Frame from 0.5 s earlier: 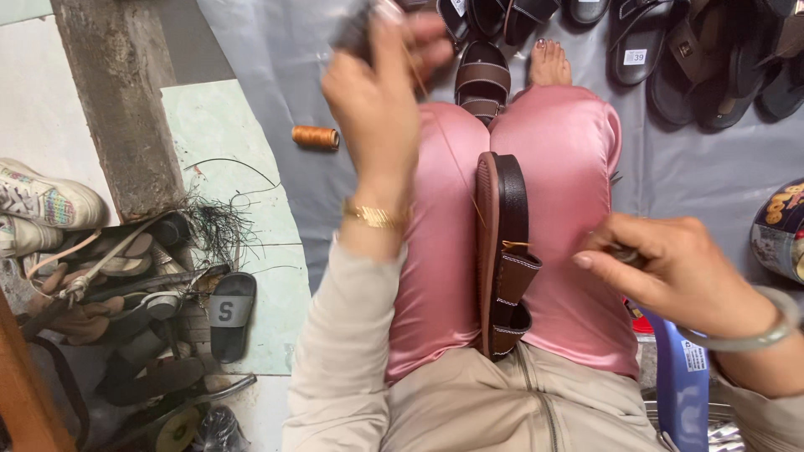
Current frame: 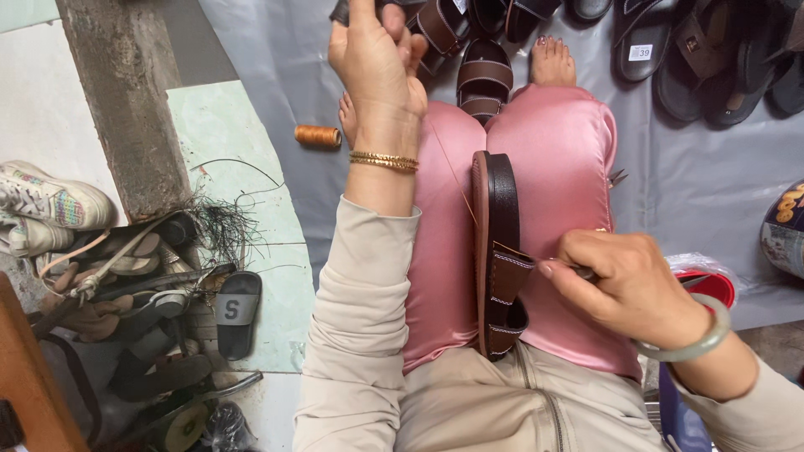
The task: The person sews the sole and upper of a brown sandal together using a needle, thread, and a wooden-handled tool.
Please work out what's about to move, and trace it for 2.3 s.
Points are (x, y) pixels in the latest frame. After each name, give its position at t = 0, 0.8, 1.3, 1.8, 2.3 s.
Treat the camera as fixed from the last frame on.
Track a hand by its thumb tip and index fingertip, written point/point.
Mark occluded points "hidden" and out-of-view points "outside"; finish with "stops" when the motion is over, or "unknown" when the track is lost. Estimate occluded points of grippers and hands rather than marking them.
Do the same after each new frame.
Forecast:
brown sandal with black-edged sole: (500, 255) (497, 257) (502, 252) (517, 242) (502, 252)
wooden-handled sewing awl: (582, 271) (582, 245) (554, 236) (573, 252) (546, 247)
strand of orange thread: (455, 173) (448, 246) (467, 239) (421, 245) (463, 235)
left hand: outside/(366, 10) (482, 277)/(459, 171) (503, 275)/(477, 168) (455, 350)/(456, 328) (452, 257)/(457, 238)
right hand: (547, 267)/(576, 280) (572, 253)/(527, 233) (544, 252)/(525, 236) (552, 266)/(559, 235) (527, 257)/(514, 210)

